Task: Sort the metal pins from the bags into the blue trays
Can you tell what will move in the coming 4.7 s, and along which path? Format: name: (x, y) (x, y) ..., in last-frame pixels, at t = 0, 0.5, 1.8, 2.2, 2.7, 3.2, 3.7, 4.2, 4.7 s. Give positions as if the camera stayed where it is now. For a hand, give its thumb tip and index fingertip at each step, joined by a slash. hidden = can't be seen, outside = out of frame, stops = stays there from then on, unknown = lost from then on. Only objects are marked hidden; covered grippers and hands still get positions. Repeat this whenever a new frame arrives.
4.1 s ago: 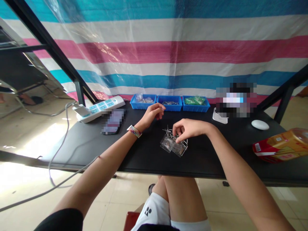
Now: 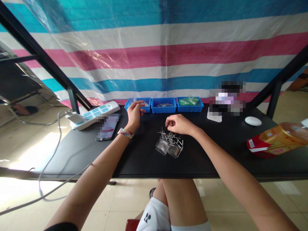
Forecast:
thin metal pin: hidden (163, 115) (165, 114) (164, 104) hidden hidden hidden hidden hidden
thin metal pin: hidden hidden hidden hidden (159, 132) (160, 132) (163, 118) (166, 115) (164, 114)
left hand: (142, 105)/(144, 103) (162, 111)/(161, 120) (164, 115)/(160, 117) (158, 109)/(156, 111) (158, 111)/(157, 112) (160, 112)/(158, 113) (164, 115)/(159, 121) (166, 117)/(159, 119) (162, 112)/(160, 120)
right hand: (170, 128)/(167, 128) (164, 113)/(168, 114) (168, 114)/(170, 114) (168, 108)/(169, 104) (163, 134)/(163, 134) (168, 133)/(162, 132) (167, 121)/(165, 118) (167, 113)/(169, 114) (166, 116)/(170, 115)

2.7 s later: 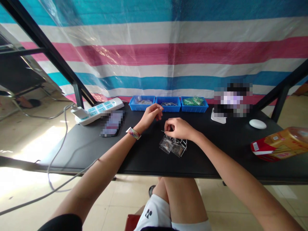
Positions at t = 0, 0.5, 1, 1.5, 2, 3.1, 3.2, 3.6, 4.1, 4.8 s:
thin metal pin: (163, 131) (163, 130) (168, 117) (171, 114) (169, 113) hidden hidden hidden hidden hidden
left hand: (163, 109)/(162, 111) (165, 111)/(163, 112) (169, 114)/(163, 120) (171, 116)/(164, 118) (167, 110)/(164, 119) (164, 112)/(162, 113) (164, 112)/(163, 113) (164, 115)/(163, 115) (166, 117)/(165, 120) (166, 119)/(165, 121)
right hand: (167, 133)/(167, 132) (171, 132)/(166, 130) (172, 120)/(170, 117) (172, 112)/(174, 113) (171, 115)/(175, 114) (166, 125)/(168, 125) (165, 129)/(166, 128) (168, 129)/(165, 128) (168, 121)/(167, 120) (167, 128)/(165, 128)

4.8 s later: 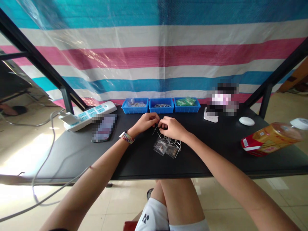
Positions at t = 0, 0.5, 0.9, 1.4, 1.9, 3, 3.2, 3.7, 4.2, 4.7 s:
thin metal pin: (155, 130) (154, 129) (155, 128) hidden hidden (162, 116) (160, 115) (162, 115) (162, 115) hidden
left hand: (159, 121)/(159, 123) (159, 120)/(159, 122) (159, 120)/(159, 121) (158, 118)/(158, 120) (158, 118)/(158, 120) (162, 116)/(158, 118) (159, 112)/(156, 119) (160, 116)/(157, 118) (161, 117)/(158, 117) (157, 114)/(158, 115)
right hand: (162, 130)/(159, 129) (161, 128)/(157, 127) (159, 128)/(156, 127) (156, 129)/(155, 129) (155, 130)/(154, 132) (162, 116)/(164, 116) (163, 116)/(166, 115) (165, 115)/(166, 114) (166, 116)/(168, 115) (167, 116)/(166, 115)

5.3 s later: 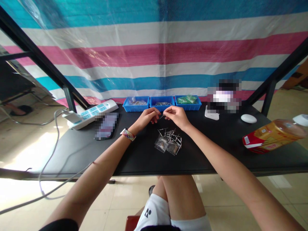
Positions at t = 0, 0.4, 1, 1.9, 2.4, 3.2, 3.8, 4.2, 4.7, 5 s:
small clear bag of pins: hidden hidden hidden hidden (162, 145) (159, 147) (160, 118) (163, 115) (161, 117) (157, 108)
left hand: (159, 113)/(159, 115) (161, 113)/(158, 117) (159, 110)/(156, 117) (159, 113)/(157, 114) (158, 113)/(157, 114) (160, 115)/(159, 116) (162, 112)/(161, 117) (164, 113)/(160, 114) (161, 115)/(160, 118) (156, 107)/(155, 110)
right hand: (163, 113)/(165, 114) (161, 112)/(165, 113) (163, 114)/(167, 113) (165, 112)/(168, 112) (165, 115)/(165, 115) (158, 148)/(158, 147) (163, 117)/(161, 116) (160, 116)/(164, 116) (164, 117)/(161, 117) (166, 117)/(160, 111)

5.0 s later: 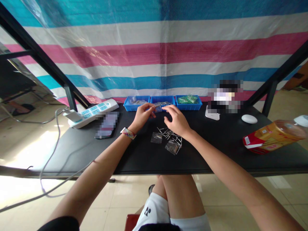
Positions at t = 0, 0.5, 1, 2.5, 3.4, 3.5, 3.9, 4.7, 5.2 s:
small clear bag of pins: (157, 108) (142, 103) hidden hidden hidden hidden hidden hidden hidden
thin metal pin: hidden (160, 130) (160, 115) (163, 113) hidden hidden hidden hidden hidden
thin metal pin: hidden hidden hidden hidden hidden hidden (161, 124) (163, 112) (162, 113)
left hand: (157, 107)/(155, 109) (139, 102)/(141, 100) (156, 106)/(157, 110) (160, 113)/(158, 114) (154, 108)/(155, 109) (155, 109)/(154, 109) (156, 110)/(156, 110) (161, 113)/(158, 115) (161, 111)/(158, 117)
right hand: (167, 117)/(161, 111) (163, 129)/(161, 130) (164, 113)/(164, 112) (165, 112)/(169, 112) (158, 125)/(154, 126) (157, 127)/(153, 129) (166, 122)/(162, 124) (165, 113)/(167, 114) (163, 114)/(167, 113)

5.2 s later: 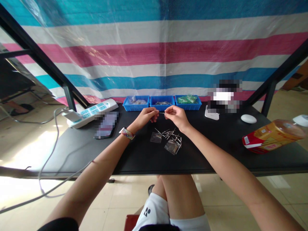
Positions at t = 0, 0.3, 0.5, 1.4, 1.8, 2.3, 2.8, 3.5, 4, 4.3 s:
thin metal pin: hidden hidden hidden (156, 129) (159, 118) (162, 113) stops
left hand: (160, 111)/(157, 117) (160, 113)/(157, 114) (160, 114)/(157, 114) (155, 111)/(156, 109) (159, 111)/(157, 117) (162, 113)/(158, 115) (161, 112)/(157, 117) (160, 111)/(158, 116) stops
right hand: (163, 114)/(166, 113) (165, 112)/(167, 112) (166, 113)/(168, 113) (159, 130)/(160, 131) (161, 120)/(161, 122) (163, 113)/(165, 114) (164, 114)/(166, 114) (166, 113)/(168, 112) stops

